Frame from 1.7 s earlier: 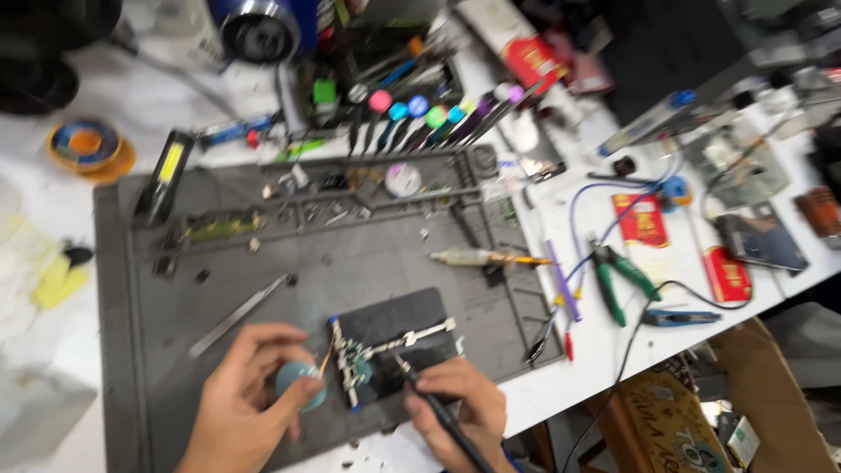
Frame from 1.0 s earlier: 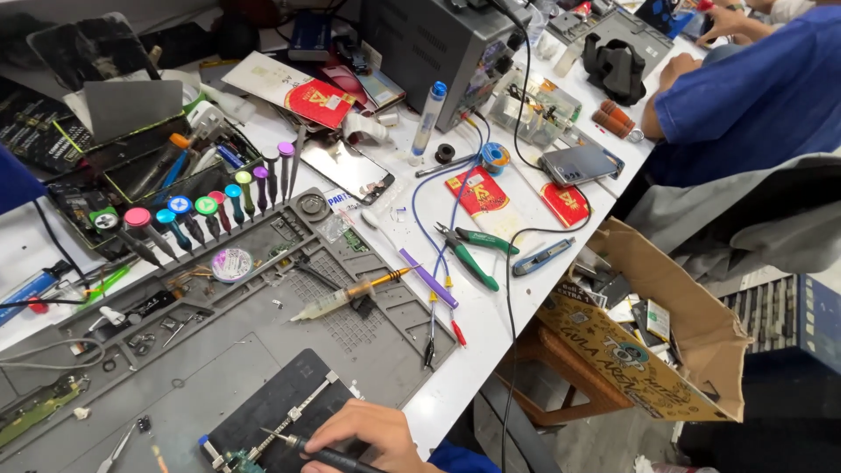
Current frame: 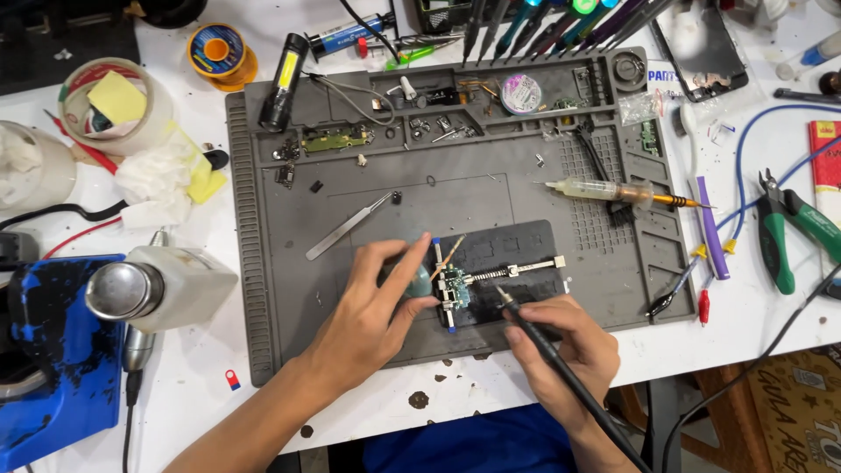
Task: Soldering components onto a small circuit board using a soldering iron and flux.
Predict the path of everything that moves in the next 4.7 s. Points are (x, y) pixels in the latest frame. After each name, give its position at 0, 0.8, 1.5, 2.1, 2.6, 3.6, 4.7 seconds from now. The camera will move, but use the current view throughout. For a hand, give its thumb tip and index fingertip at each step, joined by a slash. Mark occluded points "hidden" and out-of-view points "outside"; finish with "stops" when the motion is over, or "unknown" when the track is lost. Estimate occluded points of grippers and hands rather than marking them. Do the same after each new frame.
black soldering iron: (565, 372) (539, 362) (536, 363) (534, 367) (533, 363) (535, 369) (533, 376)
teal spool of copper desoldering wick: (417, 280) (415, 284) (407, 284) (405, 285) (405, 286) (404, 295) (397, 287)
left hand: (430, 297)/(421, 238) (425, 300)/(424, 262) (418, 300)/(417, 263) (418, 300)/(414, 262) (418, 302)/(415, 263) (423, 313)/(419, 272) (415, 305)/(406, 263)
right hand: (509, 328)/(522, 316) (486, 319)/(496, 305) (480, 321)/(490, 307) (480, 323)/(489, 312) (481, 320)/(488, 308) (478, 323)/(487, 312) (471, 325)/(483, 314)

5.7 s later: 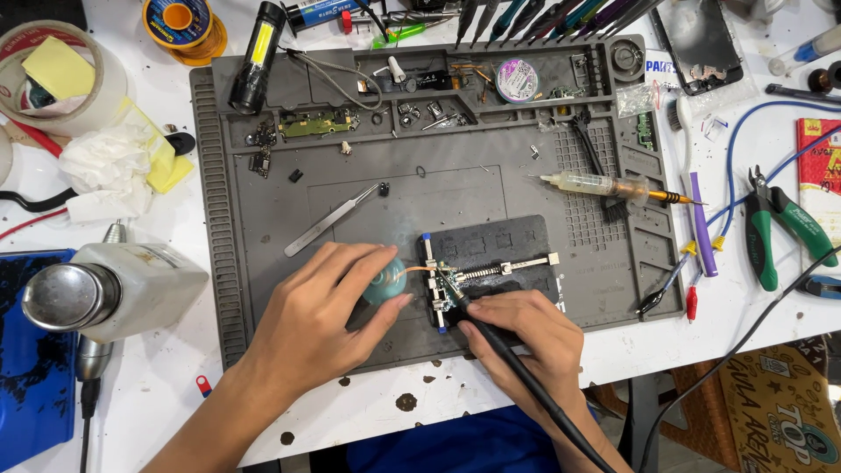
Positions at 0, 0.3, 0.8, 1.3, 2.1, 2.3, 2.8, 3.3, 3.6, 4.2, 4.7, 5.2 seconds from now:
black soldering iron: (523, 374) (536, 372) (543, 367) (533, 366) (530, 366) (527, 370) (524, 369) (525, 374) (524, 372) (526, 372) (524, 373) (518, 377)
teal spool of copper desoldering wick: (385, 280) (385, 280) (400, 292) (403, 298) (403, 297) (402, 296) (403, 297) (405, 298) (405, 298) (406, 298) (405, 302) (405, 311)
left hand: (405, 291)/(393, 253) (406, 291)/(391, 251) (426, 316)/(408, 267) (428, 319)/(412, 274) (427, 315)/(414, 274) (427, 312)/(413, 272) (427, 313)/(411, 272) (429, 314)/(414, 274) (430, 311)/(415, 273) (432, 314)/(415, 275) (431, 316)/(414, 278) (431, 329)/(416, 288)
right hand: (461, 324)/(472, 312) (483, 322)/(494, 312) (494, 321)/(507, 310) (479, 319)/(489, 310) (474, 322)/(486, 313) (474, 322)/(485, 317) (472, 320)/(485, 317) (473, 322)/(486, 317) (474, 319)/(487, 315) (473, 319)/(486, 314) (474, 322)/(487, 320) (470, 331)/(485, 331)

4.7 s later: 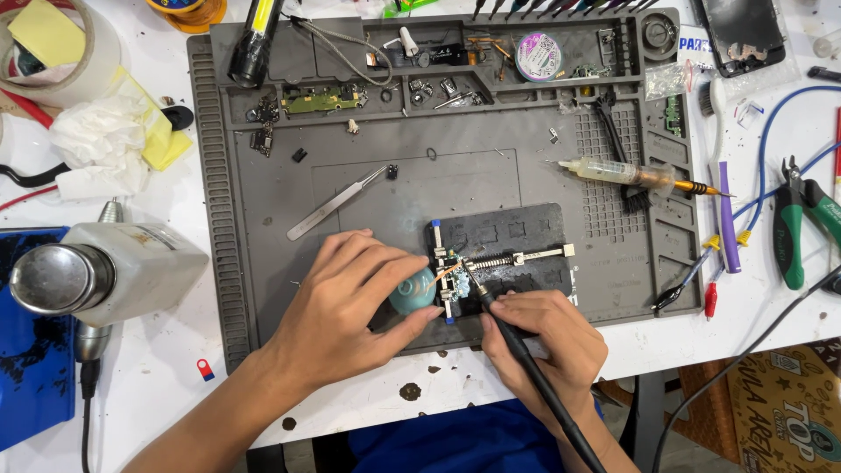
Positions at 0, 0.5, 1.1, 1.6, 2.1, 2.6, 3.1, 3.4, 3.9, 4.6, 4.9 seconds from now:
teal spool of copper desoldering wick: (413, 292) (412, 301) (413, 307) (414, 308) (415, 307) (416, 313) (418, 312) (424, 317) (420, 315) (422, 314) (400, 296)
left hand: (439, 308)/(422, 268) (439, 321)/(425, 278) (443, 329)/(427, 284) (443, 330)/(425, 285) (443, 326)/(424, 281) (443, 335)/(427, 291) (445, 332)/(428, 288) (452, 334)/(434, 291) (450, 335)/(429, 293) (452, 333)/(428, 291) (433, 307)/(403, 269)
right hand: (483, 314)/(497, 313) (479, 324)/(494, 324) (482, 322)/(495, 323) (482, 322)/(495, 323) (481, 323)/(494, 320) (483, 322)/(498, 316) (484, 321)/(498, 319) (485, 322)/(499, 321) (481, 327)/(499, 330) (481, 328)/(497, 326) (492, 329)/(507, 327)

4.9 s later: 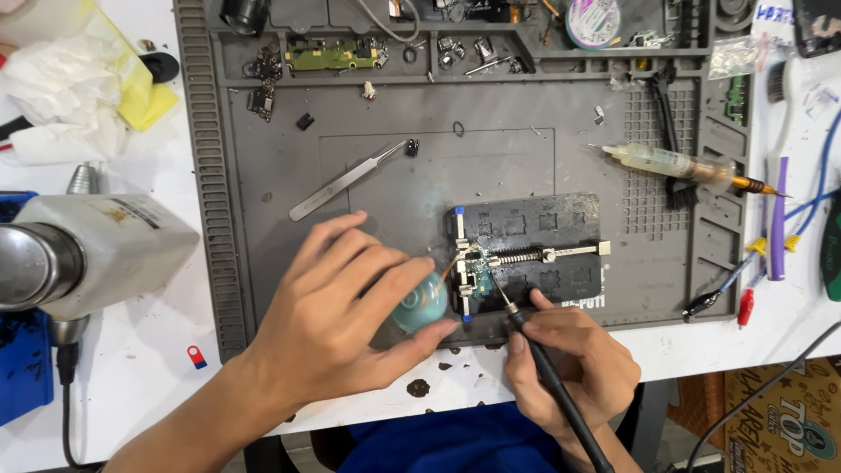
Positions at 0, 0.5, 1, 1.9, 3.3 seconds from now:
black soldering iron: (549, 378) (537, 354) (533, 355) (542, 354) (605, 415)
teal spool of copper desoldering wick: (420, 301) (410, 286) (401, 281) (409, 278) (402, 265)
left hand: (458, 316)/(425, 270) (446, 302)/(412, 257) (438, 294)/(411, 249) (442, 295)/(420, 249) (430, 277)/(413, 239)
right hand: (515, 335)/(531, 333) (509, 333)/(531, 332) (505, 339)/(528, 335) (513, 330)/(535, 325) (549, 350)/(557, 327)

